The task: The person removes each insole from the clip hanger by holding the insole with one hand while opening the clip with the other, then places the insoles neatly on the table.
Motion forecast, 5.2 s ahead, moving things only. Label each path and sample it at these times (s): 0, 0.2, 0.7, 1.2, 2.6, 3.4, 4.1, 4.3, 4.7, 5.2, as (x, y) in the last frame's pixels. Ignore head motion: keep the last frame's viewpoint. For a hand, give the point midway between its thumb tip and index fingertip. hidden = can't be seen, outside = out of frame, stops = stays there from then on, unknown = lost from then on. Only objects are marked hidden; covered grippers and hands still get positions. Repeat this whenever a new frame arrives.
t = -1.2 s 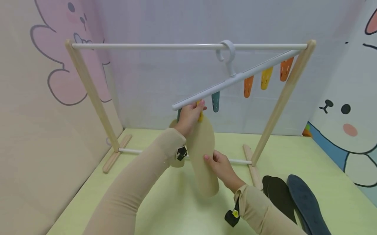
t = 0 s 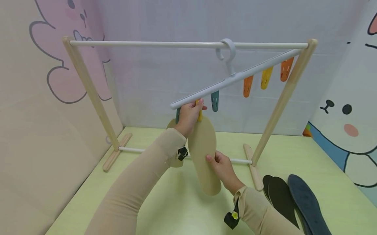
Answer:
beige insole: (204, 155) (205, 156) (205, 157) (205, 159) (218, 164) (225, 164) (234, 165) (235, 165) (247, 166) (259, 166)
right hand: (205, 156) (205, 156) (206, 158) (207, 160) (220, 164) (226, 164) (235, 165) (237, 167) (248, 166) (260, 166)

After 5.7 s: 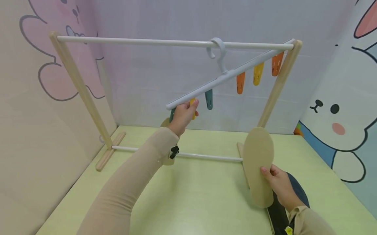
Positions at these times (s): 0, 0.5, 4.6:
beige insole: (259, 166) (275, 171) hidden
right hand: (260, 167) (274, 171) unknown

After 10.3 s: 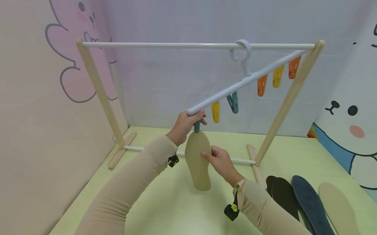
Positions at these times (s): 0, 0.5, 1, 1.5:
beige insole: (199, 161) (204, 160) (223, 159) (248, 161)
white hanger with colored clips: (247, 80) (246, 79) (241, 80) (238, 81)
left hand: (205, 114) (202, 110) (195, 106) (188, 102)
right hand: (201, 153) (208, 153) (227, 151) (251, 151)

